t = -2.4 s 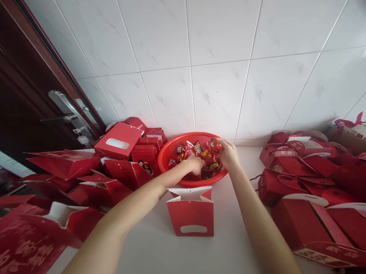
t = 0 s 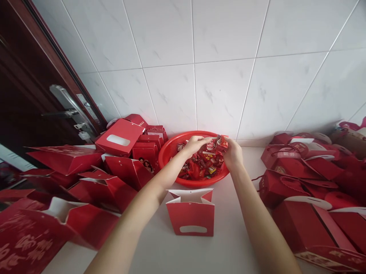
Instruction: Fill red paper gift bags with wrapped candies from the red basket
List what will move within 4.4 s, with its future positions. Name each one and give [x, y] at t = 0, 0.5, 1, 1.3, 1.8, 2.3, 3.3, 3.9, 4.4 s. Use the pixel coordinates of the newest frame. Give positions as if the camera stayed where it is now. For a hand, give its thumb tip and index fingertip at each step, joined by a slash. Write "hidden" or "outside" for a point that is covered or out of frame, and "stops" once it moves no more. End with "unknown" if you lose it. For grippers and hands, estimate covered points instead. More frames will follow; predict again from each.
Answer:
large red and white candy packet: [210, 145] [207, 142] [210, 142] [212, 141] stops
left hand: [213, 138]/[207, 144] [212, 135]/[209, 137] [216, 141]/[214, 139] [216, 141]/[214, 140] [201, 152]/[203, 151] [199, 164]/[201, 160] [191, 162]/[194, 161] [198, 168]/[197, 157] unknown
right hand: [223, 138]/[226, 141] [218, 139]/[219, 140] [217, 138]/[219, 140] [216, 138]/[216, 139] [222, 137]/[223, 139] stops

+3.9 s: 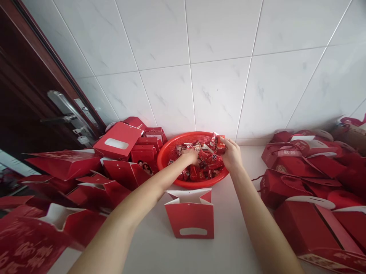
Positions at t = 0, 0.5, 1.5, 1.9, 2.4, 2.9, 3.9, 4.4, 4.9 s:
small orange wrapped candy: [221, 140] [220, 141] [221, 140] [221, 140] [221, 140] [220, 140] [220, 140] [217, 137] [207, 141]
large red and white candy packet: [214, 142] [213, 142] [214, 142] [214, 141] [214, 142] [214, 142] [213, 142] [209, 138] [194, 147]
small cream and red wrapped candy: hidden hidden hidden hidden hidden [196, 146] [196, 140] [195, 136] [177, 146]
right hand: [219, 139]/[221, 140] [219, 138]/[221, 141] [219, 139]/[221, 141] [219, 139]/[222, 142] [219, 138]/[222, 142] [220, 138]/[221, 142] [219, 139]/[221, 142] [216, 135]/[218, 138] [205, 139]/[207, 141]

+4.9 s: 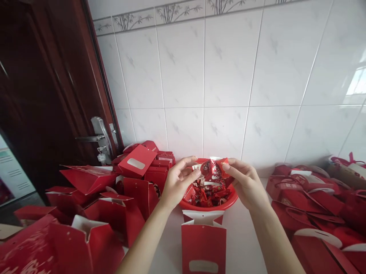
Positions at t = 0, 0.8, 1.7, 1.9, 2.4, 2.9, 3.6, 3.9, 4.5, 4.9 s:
red paper gift bag with window: [204, 245] hidden [212, 245] [212, 245] [212, 244] [211, 243] [212, 244] [212, 243] [212, 242] [213, 237]
small orange wrapped candy: [224, 165] [233, 179] [224, 199] [221, 200] [218, 201] [215, 201] [212, 203] [211, 202] [217, 195] [220, 187]
large red and white candy packet: [214, 169] [224, 189] [220, 209] [219, 211] [215, 212] [211, 212] [209, 215] [208, 214] [213, 206] [217, 198]
small cream and red wrapped candy: [198, 168] [213, 190] [213, 198] [211, 198] [207, 200] [204, 200] [201, 202] [202, 201] [207, 193] [211, 183]
right hand: [223, 163]/[223, 165] [232, 182]/[228, 182] [223, 204]/[215, 203] [221, 205]/[212, 205] [215, 207]/[207, 208] [212, 207]/[206, 214] [209, 209]/[202, 213] [210, 206]/[202, 210] [214, 200]/[209, 201] [217, 189]/[214, 192]

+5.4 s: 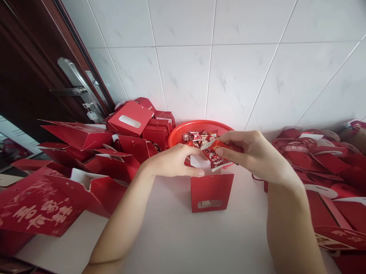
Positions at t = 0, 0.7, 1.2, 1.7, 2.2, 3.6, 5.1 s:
small orange wrapped candy: [220, 144] [226, 143] [220, 156] [215, 160] [215, 161] [218, 150] [218, 152]
large red and white candy packet: [218, 158] [235, 165] [247, 178] [243, 180] [251, 181] stops
left hand: [206, 174]/[205, 167] [207, 166]/[214, 161] [207, 167]/[215, 161] [211, 165]/[216, 161] [213, 162]/[208, 165] [213, 149]/[214, 152] [215, 149]/[214, 155]
right hand: [215, 148]/[216, 155] [222, 146]/[224, 155] [215, 161]/[223, 164] [210, 163]/[217, 167] [220, 166]/[225, 169] [220, 160]/[227, 165] [220, 163]/[238, 169]

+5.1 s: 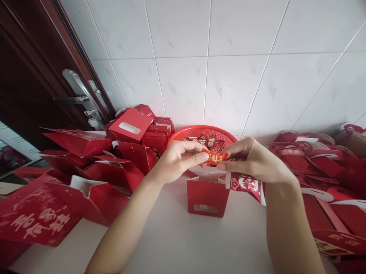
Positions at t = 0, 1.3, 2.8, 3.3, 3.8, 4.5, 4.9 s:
small orange wrapped candy: [214, 158] [215, 170] hidden hidden hidden hidden hidden
large red and white candy packet: [247, 184] [252, 189] [213, 149] [198, 146] [196, 143] [192, 157] [192, 157]
small dark red candy with round white label: hidden hidden hidden [231, 140] [213, 139] [216, 161] [210, 170]
left hand: [211, 155]/[210, 161] [202, 174]/[207, 175] [216, 157]/[213, 163] [198, 152]/[194, 155] [208, 150]/[203, 135] [204, 162]/[209, 154] [206, 161]/[209, 149]
right hand: [216, 168]/[233, 174] [222, 170]/[237, 178] [223, 124]/[227, 137] [231, 135]/[227, 136] [216, 135]/[222, 137] [220, 158]/[217, 164] [219, 166]/[205, 170]

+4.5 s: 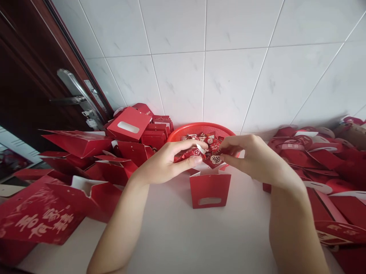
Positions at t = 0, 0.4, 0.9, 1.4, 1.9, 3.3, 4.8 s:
red paper gift bag with window: [209, 187] [209, 187] [209, 187] [209, 187] [209, 187] [204, 182] [200, 183]
large red and white candy packet: [191, 154] [192, 154] [193, 153] [198, 152] [206, 156] [210, 168] hidden
small dark red candy with round white label: [216, 158] [209, 166] [209, 167] hidden hidden hidden hidden
left hand: [203, 158]/[208, 150] [205, 157]/[208, 146] [205, 156]/[207, 145] [206, 152]/[210, 145] [200, 147]/[205, 143] [197, 170]/[208, 161] [191, 170]/[205, 159]
right hand: [219, 155]/[217, 160] [218, 162]/[204, 166] [218, 162]/[208, 168] [208, 154]/[203, 153] [212, 151]/[217, 157] [222, 159]/[213, 163] [214, 172]/[206, 182]

